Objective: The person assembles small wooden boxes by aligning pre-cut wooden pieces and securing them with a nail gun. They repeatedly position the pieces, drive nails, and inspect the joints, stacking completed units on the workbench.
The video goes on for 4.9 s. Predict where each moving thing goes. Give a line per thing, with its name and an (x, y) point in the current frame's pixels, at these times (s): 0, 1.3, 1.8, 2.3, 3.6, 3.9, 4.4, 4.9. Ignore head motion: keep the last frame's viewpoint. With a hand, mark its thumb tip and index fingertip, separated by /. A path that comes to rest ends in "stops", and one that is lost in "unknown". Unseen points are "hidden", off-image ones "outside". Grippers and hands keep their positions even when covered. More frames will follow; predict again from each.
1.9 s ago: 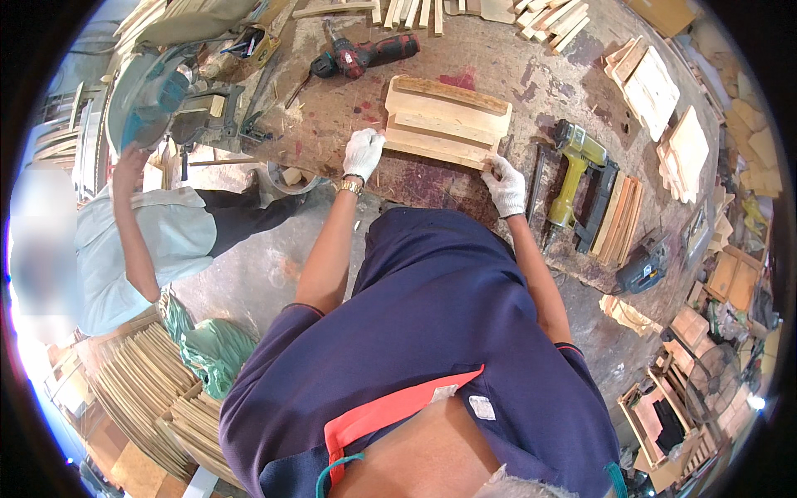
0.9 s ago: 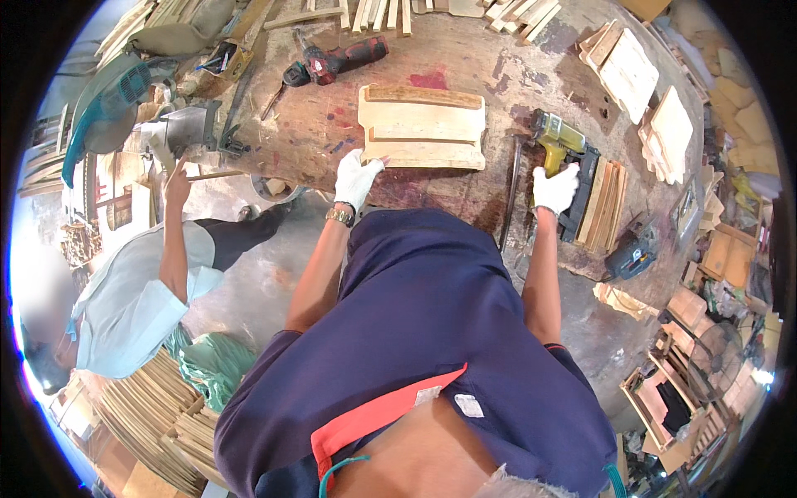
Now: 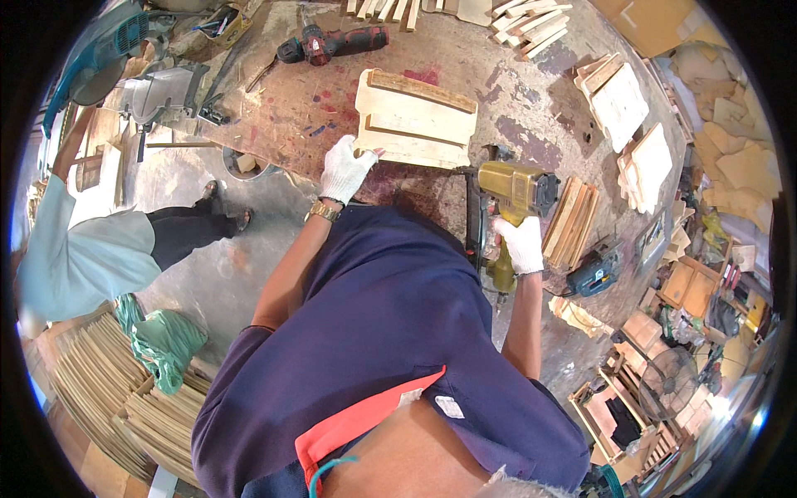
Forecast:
wooden panel with battens: (416, 120) (417, 115) (417, 108) (408, 112) (387, 104) (395, 106) stops
yellow-green nail gun: (511, 209) (482, 190) (457, 181) (512, 194) (519, 195) stops
metal claw hammer: (470, 212) (470, 212) (470, 212) (470, 212) (489, 194) (481, 187) (448, 155) (454, 151)
left hand: (381, 151)/(360, 150) (382, 147)/(361, 147) (377, 143)/(361, 145) (361, 133)/(346, 135) (335, 115)/(315, 101) (344, 122)/(326, 107) stops
right hand: (495, 220)/(493, 212) (472, 210)/(470, 197) (450, 201)/(448, 178) (493, 209)/(493, 196) (477, 204)/(497, 188) (472, 202)/(475, 202) (453, 167)/(459, 172) (456, 173)/(457, 181)

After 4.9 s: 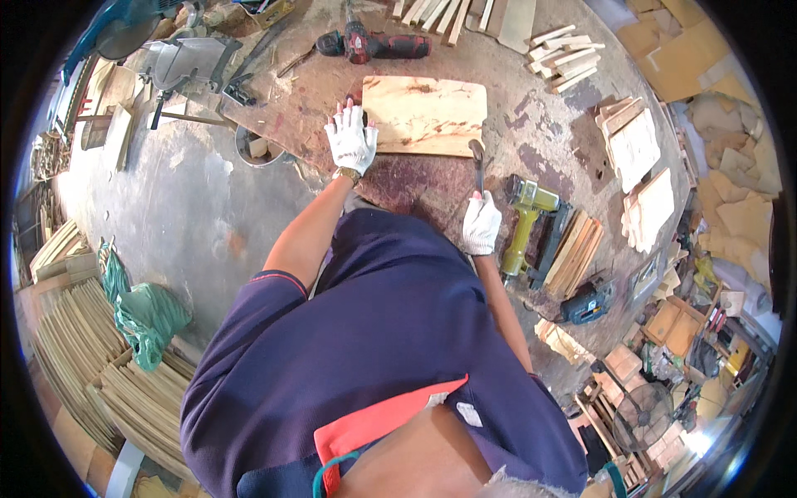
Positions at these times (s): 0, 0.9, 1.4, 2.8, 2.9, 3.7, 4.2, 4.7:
metal claw hammer: (479, 172) (434, 167) (440, 165) (418, 157) (419, 159) (439, 132) (421, 122) (420, 113)
right hand: (473, 191)/(472, 200) (435, 184)/(443, 190) (440, 182)/(449, 190) (424, 183)/(434, 185) (425, 182)/(435, 185) (445, 154)/(455, 163) (432, 146)/(441, 153) (429, 144)/(443, 151)

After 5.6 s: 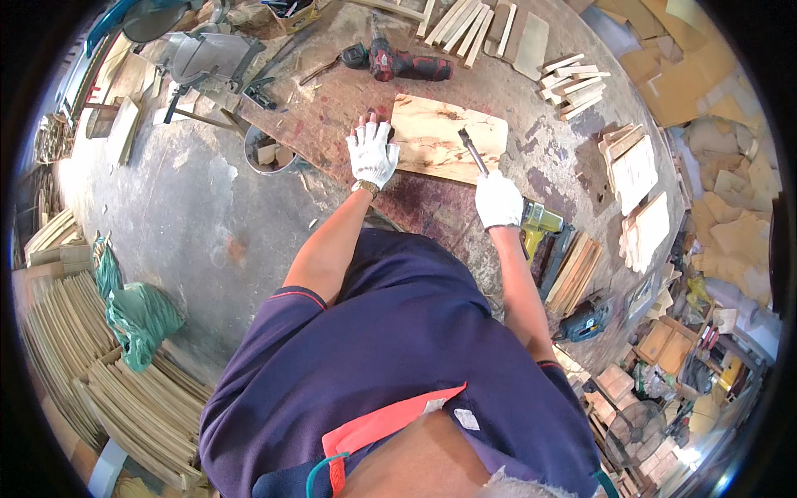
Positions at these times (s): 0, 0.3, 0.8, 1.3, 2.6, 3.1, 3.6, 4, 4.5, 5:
wooden panel with battens: (448, 139) (448, 141) (448, 141) (452, 137) (444, 140) (447, 140) (448, 139) (442, 136) (429, 135) (425, 126)
metal claw hammer: (474, 154) (476, 169) (472, 144) (470, 117) (494, 132) (437, 121) (436, 122) (439, 119) (484, 228) (490, 244)
left hand: (393, 143)/(386, 124) (392, 146)/(385, 123) (397, 144)/(386, 122) (398, 144)/(388, 122) (397, 143)/(385, 124) (398, 142)/(385, 123) (398, 143)/(385, 125) (395, 141)/(382, 125) (390, 139)/(382, 131) (424, 135)/(424, 121)
right hand: (479, 176)/(488, 181) (475, 187)/(483, 194) (474, 166)/(480, 174) (469, 143)/(475, 150) (485, 153)/(489, 162) (435, 136)/(439, 147) (435, 145)/(442, 155) (439, 142)/(446, 155) (482, 242)/(490, 245) (466, 193)/(449, 196)

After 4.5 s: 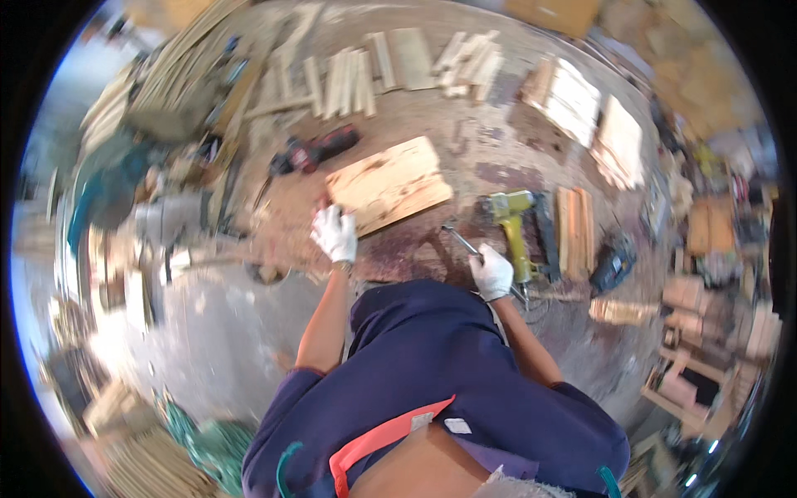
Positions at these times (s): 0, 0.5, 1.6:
wooden panel with battens: (389, 186) (378, 181) (542, 90)
left hand: (348, 214)/(339, 210) (364, 198)/(358, 187) (384, 220)/(391, 219)
right hand: (471, 255)/(479, 253) (429, 223)/(419, 233) (598, 145)/(585, 144)

